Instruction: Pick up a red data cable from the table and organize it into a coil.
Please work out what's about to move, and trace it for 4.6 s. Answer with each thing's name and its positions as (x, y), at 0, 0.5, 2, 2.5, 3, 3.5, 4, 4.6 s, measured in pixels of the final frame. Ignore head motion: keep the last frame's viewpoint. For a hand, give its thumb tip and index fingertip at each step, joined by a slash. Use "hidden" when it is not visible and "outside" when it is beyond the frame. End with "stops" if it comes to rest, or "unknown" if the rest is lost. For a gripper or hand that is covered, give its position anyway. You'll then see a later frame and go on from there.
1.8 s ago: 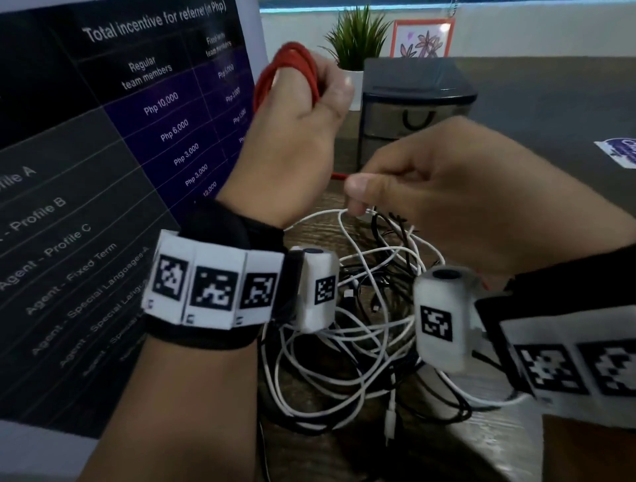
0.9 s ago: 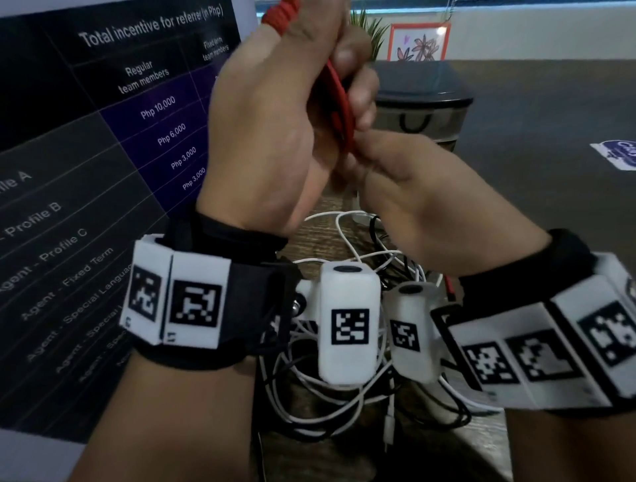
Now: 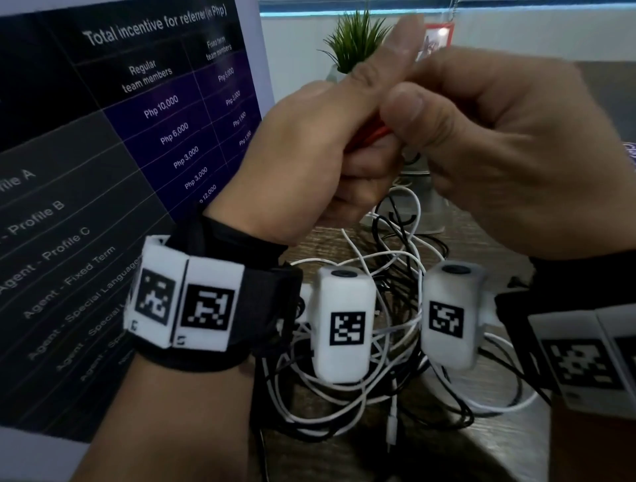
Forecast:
red data cable: (372, 134) (409, 199) (398, 166) (386, 128) (390, 133) (346, 156) (364, 133) (350, 140)
left hand: (391, 39)/(349, 167) (412, 79)/(376, 151) (381, 79)/(378, 150) (361, 89)/(377, 121) (375, 98)/(387, 131) (334, 108)/(338, 140) (347, 82)/(353, 108) (383, 135)/(358, 126)
right hand: (382, 92)/(366, 118) (381, 115)/(417, 144) (406, 112)/(385, 125) (367, 161)/(361, 124) (384, 173)/(368, 190) (406, 160)/(369, 152) (370, 188)/(386, 174) (421, 155)/(400, 187)

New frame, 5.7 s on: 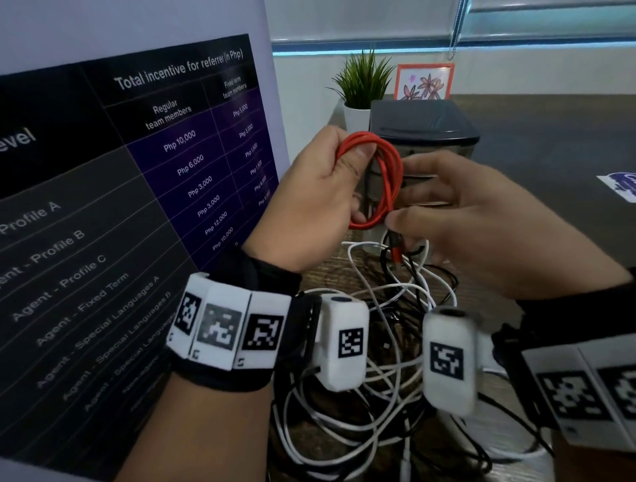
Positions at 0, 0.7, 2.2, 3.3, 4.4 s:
red data cable: (383, 177) (409, 160) (392, 164) (443, 136) (425, 141)
left hand: (365, 143)/(373, 163) (352, 202)/(381, 160) (368, 155)/(353, 204) (406, 183)/(397, 168) (396, 167)/(388, 145)
right hand: (385, 218)/(380, 182) (427, 173)/(422, 174) (373, 221)/(376, 150) (416, 204)/(397, 175) (389, 201)/(368, 150)

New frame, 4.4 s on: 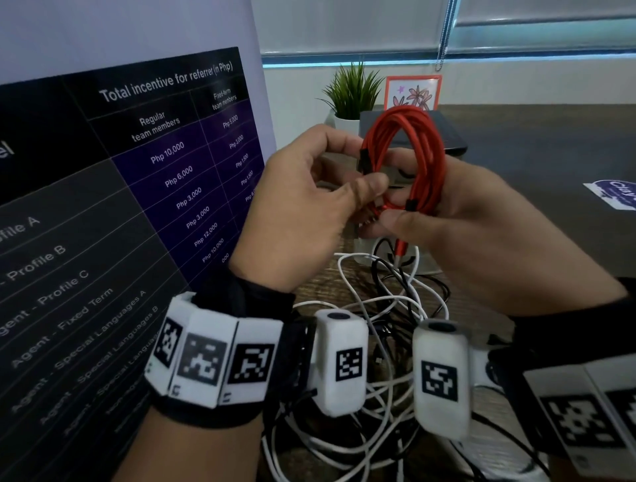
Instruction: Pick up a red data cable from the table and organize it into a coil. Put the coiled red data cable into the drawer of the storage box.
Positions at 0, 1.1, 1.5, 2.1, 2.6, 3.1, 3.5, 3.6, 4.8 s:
red data cable: (409, 154) (381, 177) (400, 167) (401, 154) (417, 205) (410, 221) (399, 234) (396, 238) (389, 243)
left hand: (381, 180)/(373, 157) (363, 194)/(355, 166) (386, 192)/(376, 157) (378, 161)/(348, 111) (347, 165)/(352, 129) (354, 178)/(364, 151) (363, 206)/(377, 193) (361, 205)/(377, 193) (385, 269)/(382, 257)
right hand: (375, 214)/(353, 163) (358, 220)/(355, 173) (388, 203)/(387, 183) (402, 173)/(399, 158) (430, 217)/(425, 203) (419, 229)/(426, 219) (422, 228)/(428, 224) (419, 224)/(426, 222) (396, 243)/(394, 249)

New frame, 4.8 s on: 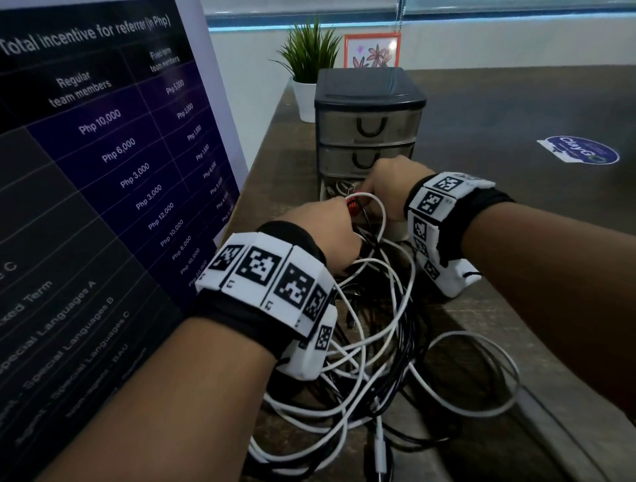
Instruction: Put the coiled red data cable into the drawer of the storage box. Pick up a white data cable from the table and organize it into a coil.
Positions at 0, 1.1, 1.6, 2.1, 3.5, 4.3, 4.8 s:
white data cable: (373, 318) (345, 303) (337, 298) (367, 211) (374, 214) (375, 240) (374, 219)
tangle of black and white cables: (358, 348) (358, 348) (358, 348) (358, 348) (358, 348) (358, 348) (334, 322)
left hand: (352, 230)/(349, 219) (321, 204)/(332, 210) (309, 239)/(311, 246) (360, 199)/(356, 232) (280, 211)/(300, 207) (280, 205)/(290, 170) (319, 175)/(320, 172)
right hand: (363, 206)/(361, 212) (333, 179)/(342, 197) (331, 270)/(342, 275) (355, 156)/(372, 162) (435, 155)/(422, 139) (370, 205)/(371, 214) (359, 166)/(357, 187)

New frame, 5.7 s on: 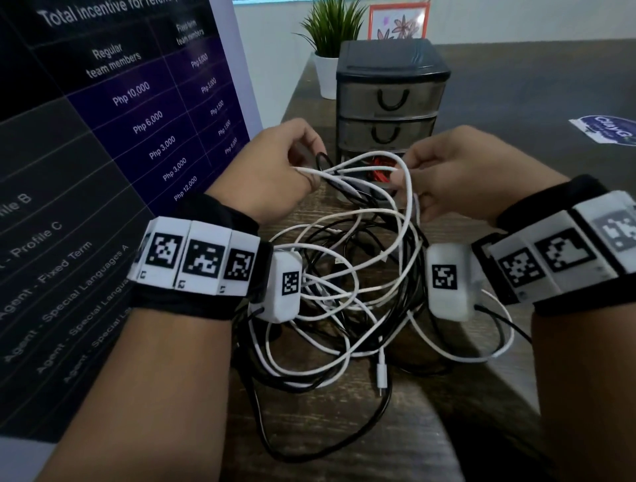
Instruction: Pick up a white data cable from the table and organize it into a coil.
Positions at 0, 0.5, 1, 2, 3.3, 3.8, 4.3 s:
white data cable: (383, 204) (385, 196) (388, 199) (421, 193) (452, 229) (413, 182) hidden
tangle of black and white cables: (343, 283) (345, 280) (342, 289) (362, 299) (382, 294) (380, 276) (372, 275)
left hand: (317, 176)/(326, 159) (308, 185)/(320, 179) (343, 151)/(324, 159) (402, 215)/(397, 215) (388, 239)/(403, 229) (394, 235)/(399, 190) (386, 229)/(392, 209)
right hand: (396, 176)/(396, 194) (439, 164)/(424, 165) (368, 177)/(378, 186) (433, 133)/(446, 128) (456, 192)/(468, 211) (436, 170)/(449, 157) unknown

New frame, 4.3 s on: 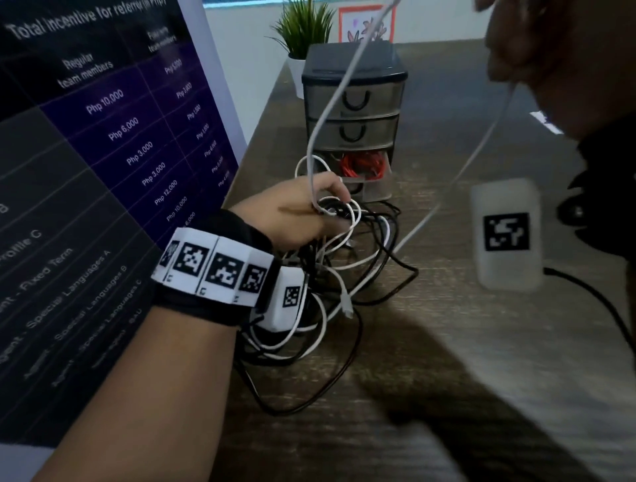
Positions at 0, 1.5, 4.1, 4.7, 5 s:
white data cable: hidden (300, 129) (314, 124) (371, 126) (373, 141)
tangle of black and white cables: (333, 263) (330, 261) (312, 265) (326, 265) (325, 273)
left hand: (350, 221)/(356, 202) (329, 126)/(334, 162) (260, 96)/(265, 117) (327, 158)/(335, 181) (369, 200)/(352, 206)

